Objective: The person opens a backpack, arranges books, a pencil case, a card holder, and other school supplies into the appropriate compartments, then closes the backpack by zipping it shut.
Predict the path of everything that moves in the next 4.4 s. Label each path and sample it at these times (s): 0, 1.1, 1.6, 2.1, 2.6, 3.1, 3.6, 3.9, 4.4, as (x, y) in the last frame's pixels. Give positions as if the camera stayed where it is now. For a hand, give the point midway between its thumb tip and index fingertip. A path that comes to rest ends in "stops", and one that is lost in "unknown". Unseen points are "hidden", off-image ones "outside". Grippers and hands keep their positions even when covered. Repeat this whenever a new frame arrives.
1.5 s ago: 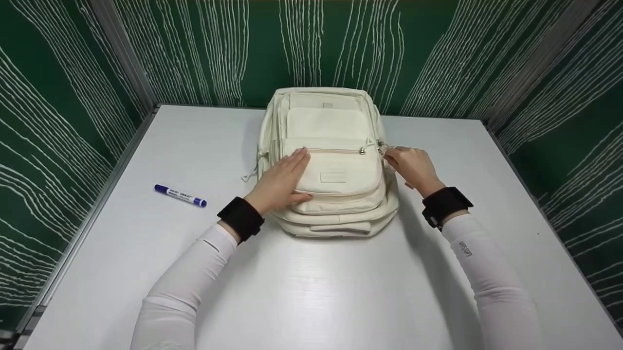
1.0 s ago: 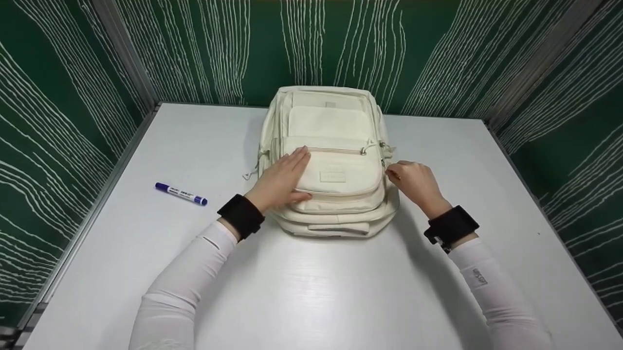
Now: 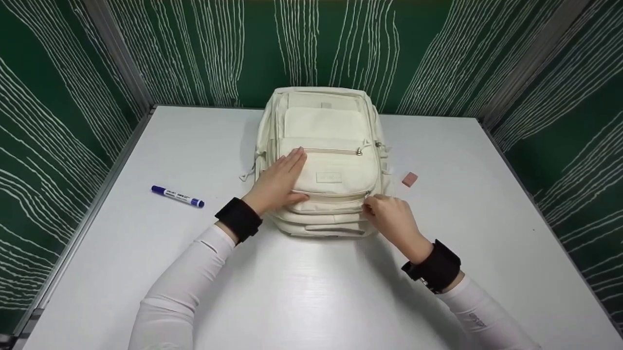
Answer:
right hand: (380, 210) (334, 211) (353, 188) (356, 184) unknown

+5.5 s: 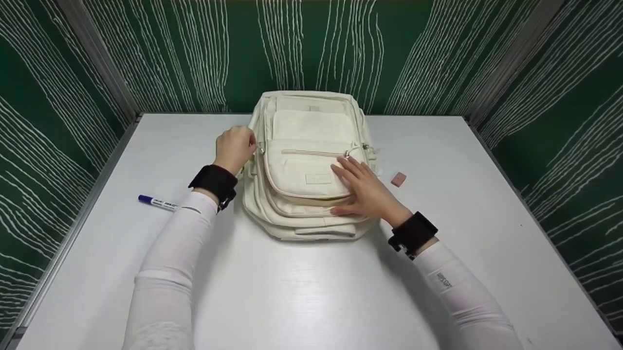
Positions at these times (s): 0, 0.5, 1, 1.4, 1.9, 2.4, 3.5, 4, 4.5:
blue and white marker: (162, 204) (162, 204) (162, 204) (162, 204) (162, 204) (162, 204) (162, 204) (166, 207) (179, 206)
left hand: (268, 142) (267, 134) (267, 139) (275, 163) (291, 198) (292, 197) (200, 195) (163, 204) (173, 211)

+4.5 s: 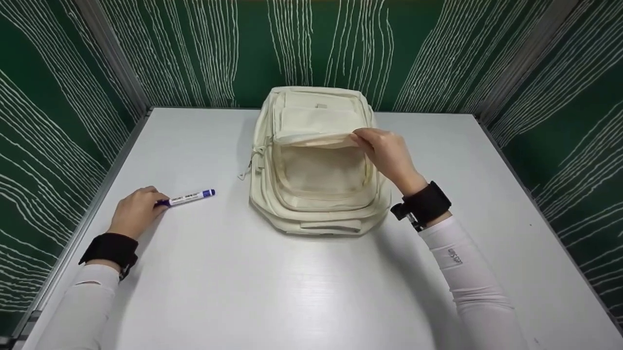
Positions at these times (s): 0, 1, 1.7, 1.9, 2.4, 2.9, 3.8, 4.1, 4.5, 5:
blue and white marker: (187, 198) (273, 163) (297, 153) (305, 148) (303, 148) hidden hidden hidden hidden hidden
left hand: (181, 203) (269, 169) (301, 156) (309, 150) (313, 148) (290, 150) (320, 166) stops
right hand: (365, 137) (365, 138) (366, 138) (367, 138) (366, 139) (364, 153) (362, 168) (376, 169) (413, 178) (415, 179)

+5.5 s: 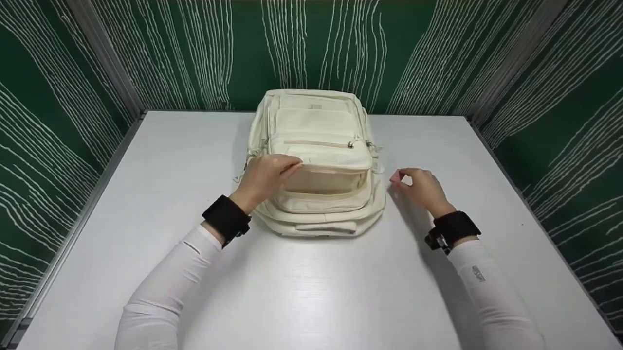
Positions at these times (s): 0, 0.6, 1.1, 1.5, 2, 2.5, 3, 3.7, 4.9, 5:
small pink eraser: (396, 178) (361, 175) hidden hidden hidden hidden hidden hidden hidden hidden
left hand: (314, 164) (315, 158) (315, 155) (314, 156) (314, 159) (312, 175) (307, 176) (278, 144) (280, 175) (281, 180)
right hand: (406, 181) (372, 177) (339, 151) (339, 149) (352, 174) (350, 177) (350, 187) stops

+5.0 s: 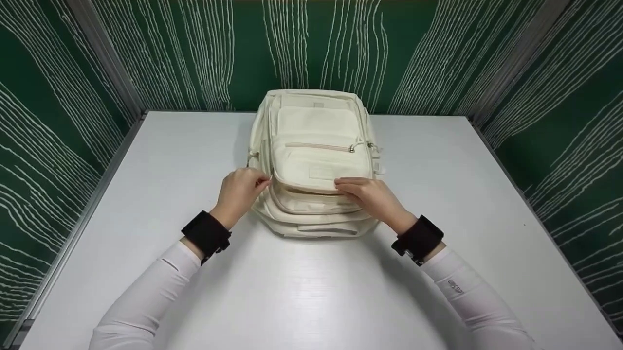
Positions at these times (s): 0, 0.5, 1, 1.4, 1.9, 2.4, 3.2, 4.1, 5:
left hand: (283, 180) (292, 198) (318, 205) (339, 205) (346, 205) (325, 189) (310, 180) stops
right hand: (351, 189) (351, 190) (351, 191) (351, 191) (350, 191) (351, 191) (343, 196) (352, 199) (389, 168)

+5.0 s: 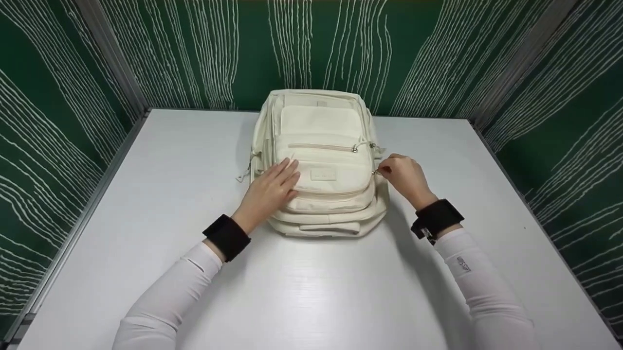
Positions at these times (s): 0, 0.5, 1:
right hand: (391, 169) (389, 149) unknown

